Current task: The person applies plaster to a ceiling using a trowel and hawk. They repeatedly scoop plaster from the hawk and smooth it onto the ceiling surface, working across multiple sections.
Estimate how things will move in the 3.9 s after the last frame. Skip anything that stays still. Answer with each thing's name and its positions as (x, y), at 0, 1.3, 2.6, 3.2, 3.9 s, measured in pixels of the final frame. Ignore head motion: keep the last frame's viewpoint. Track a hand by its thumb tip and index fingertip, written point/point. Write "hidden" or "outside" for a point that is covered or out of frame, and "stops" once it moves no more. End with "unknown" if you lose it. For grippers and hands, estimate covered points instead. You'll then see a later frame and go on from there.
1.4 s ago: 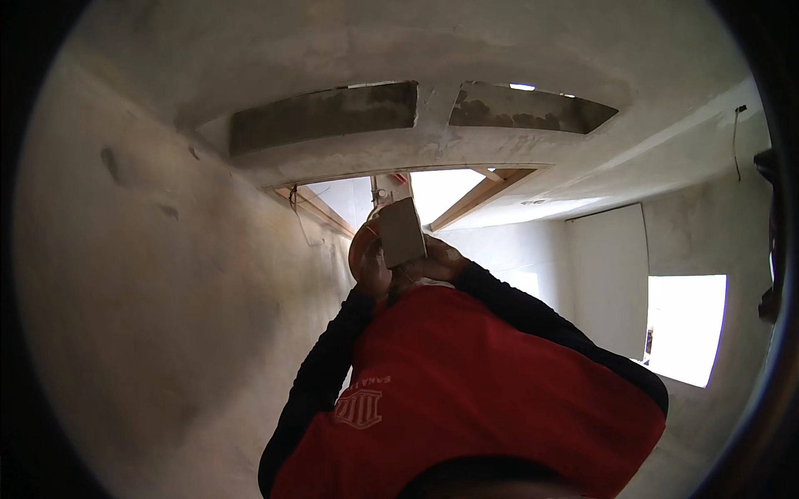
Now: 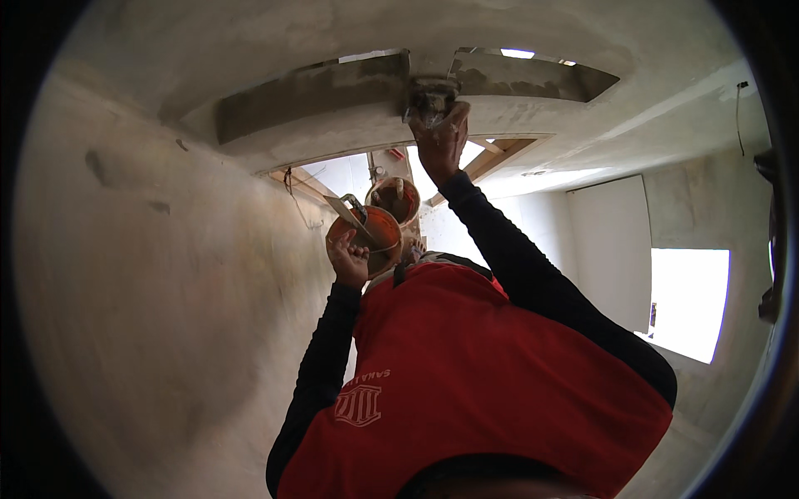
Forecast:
plastering float with handle: (432, 99) (465, 100) (411, 203) (380, 186) (384, 91)
orange bucket with wire handle: (366, 242) (365, 242) (432, 227) (447, 235) (472, 238)
flat metal trowel: (351, 218) (346, 219) (418, 195) (461, 212) (502, 228)
left hand: (342, 233)/(351, 232) (340, 235)/(343, 238) (396, 202)/(409, 206) (367, 191)/(365, 178) (368, 85)/(377, 73)
right hand: (414, 119)/(446, 109) (443, 119)/(479, 112) (407, 240)/(411, 226) (449, 229)/(452, 227) (492, 231)/(492, 239)

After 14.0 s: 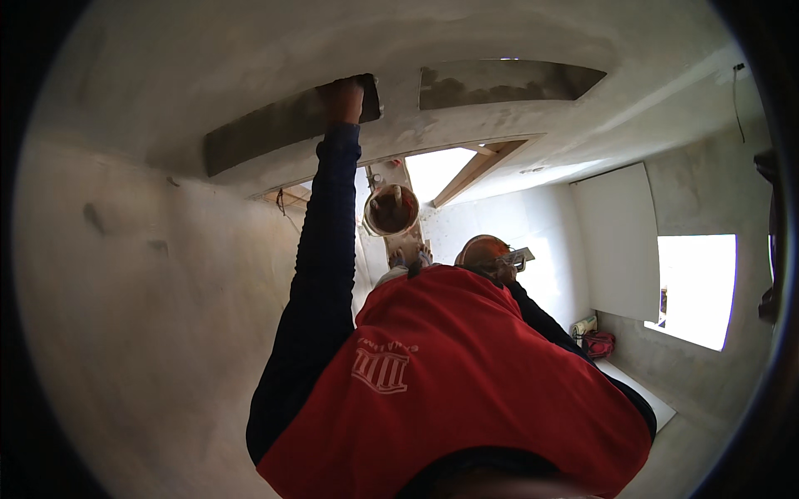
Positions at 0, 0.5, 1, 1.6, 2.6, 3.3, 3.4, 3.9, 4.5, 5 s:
plastering float with handle: (367, 99) (381, 92) (331, 160) (422, 270) (389, 233) (376, 229) (389, 228) (370, 233) (429, 181) (408, 84)
orange bucket with wire handle: hidden hidden (478, 256) (456, 237) (369, 261) (371, 258) (372, 266) (368, 261) (364, 253) (359, 253)
flat metal trowel: hidden hidden (504, 242) (461, 216) (360, 240) (363, 223) (362, 222) (355, 220) (329, 233) (324, 241)
left hand: (349, 82)/(345, 69) (366, 68)/(356, 52) (311, 161)/(321, 147) (406, 268)/(416, 261) (400, 246)/(390, 235) (396, 246)/(388, 227) (363, 234)/(370, 243) (354, 234)/(359, 248) (342, 244)/(341, 258) (337, 255)/(333, 257)

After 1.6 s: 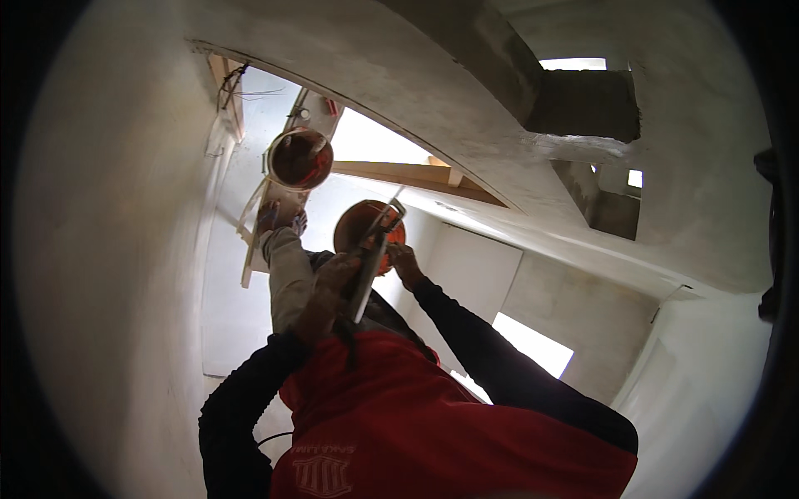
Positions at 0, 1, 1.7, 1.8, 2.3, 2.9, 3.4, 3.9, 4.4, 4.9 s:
plastering float with handle: (365, 277) (366, 223) (338, 199) (353, 207) (302, 186) (474, 213) (584, 146) (572, 147) (541, 155) (526, 171)
orange bucket with wire handle: (368, 235) (295, 227) (331, 243) (307, 243) (316, 239) (307, 220) (291, 212) (282, 213) stops
flat metal trowel: (386, 217) (299, 195) (349, 194) (329, 182) (333, 179) (282, 170) (258, 171) (235, 175) (230, 176) (226, 180)
left hand: (349, 267)/(357, 260) (340, 229)/(333, 209) (369, 245)/(365, 212) (322, 198)/(321, 211) (321, 195)/(314, 217) (288, 194)/(277, 213) (264, 199)/(257, 199) (253, 193)/(244, 209) (243, 197)/(237, 213) (239, 199)/(237, 205)
right hand: (387, 254)/(381, 247) (365, 280)/(365, 259) (325, 229)/(339, 205) (341, 228)/(362, 201) (306, 212)/(316, 196) (450, 234)/(490, 222) (547, 157)/(585, 172) (537, 158)/(574, 175) (509, 159)/(544, 173) (501, 171)/(523, 184)

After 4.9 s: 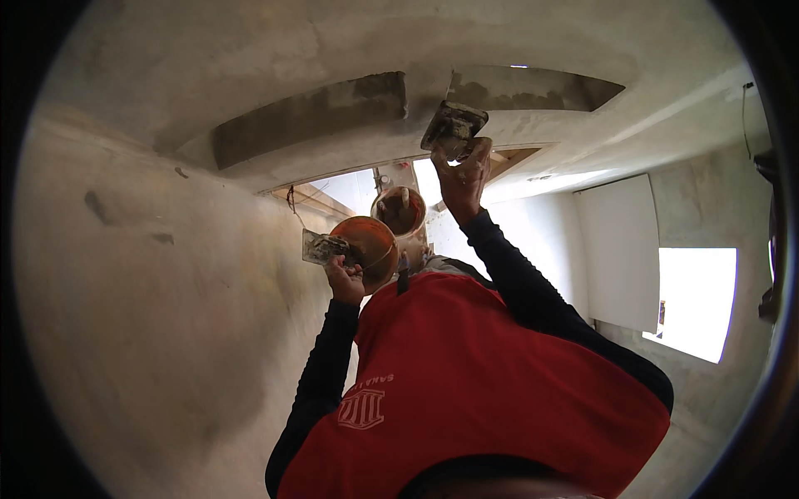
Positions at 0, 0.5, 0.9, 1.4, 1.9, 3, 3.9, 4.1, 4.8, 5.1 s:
plastering float with handle: (454, 128) (456, 101) (461, 107) (439, 92) (435, 110) (441, 150) (406, 249) (423, 211) (449, 77) (448, 90)
orange bucket with wire handle: (365, 253) (366, 255) (365, 255) (362, 256) (361, 256) (364, 257) (396, 250) (392, 250) (379, 252) (378, 251)
flat metal trowel: (323, 248) (325, 249) (324, 250) (321, 252) (319, 251) (323, 244) (366, 212) (357, 216) (339, 225) (338, 227)
left hand: (337, 255)/(338, 259) (341, 255)/(340, 265) (339, 257)/(339, 266) (337, 256)/(336, 264) (334, 253)/(337, 256) (335, 246)/(333, 257) (357, 224)/(361, 237) (348, 229)/(353, 243) (341, 243)/(341, 258) (342, 243)/(341, 256)
right hand: (434, 145)/(463, 137) (435, 124)/(471, 110) (441, 129)/(475, 115) (423, 125)/(457, 106) (418, 137)/(448, 124) (426, 167)/(452, 154) (418, 255)/(410, 246) (436, 226)/(436, 196) (437, 104)/(469, 86) (437, 113)/(467, 96)

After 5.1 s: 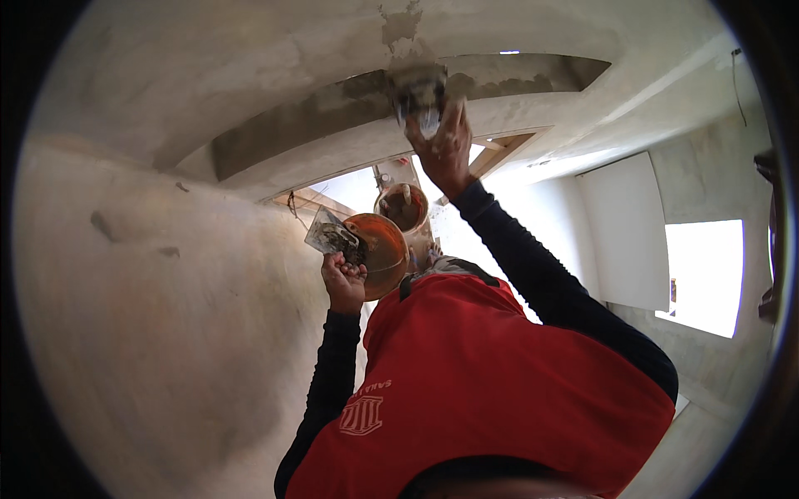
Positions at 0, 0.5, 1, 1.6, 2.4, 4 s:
plastering float with handle: (418, 97) (414, 33) (417, 145) (416, 131) (412, 131) (413, 34)
right hand: (410, 122)/(437, 101) (407, 66)/(445, 42) (412, 164)/(433, 141) (409, 157)/(427, 136) (418, 155)/(429, 139) (424, 65)/(444, 40)

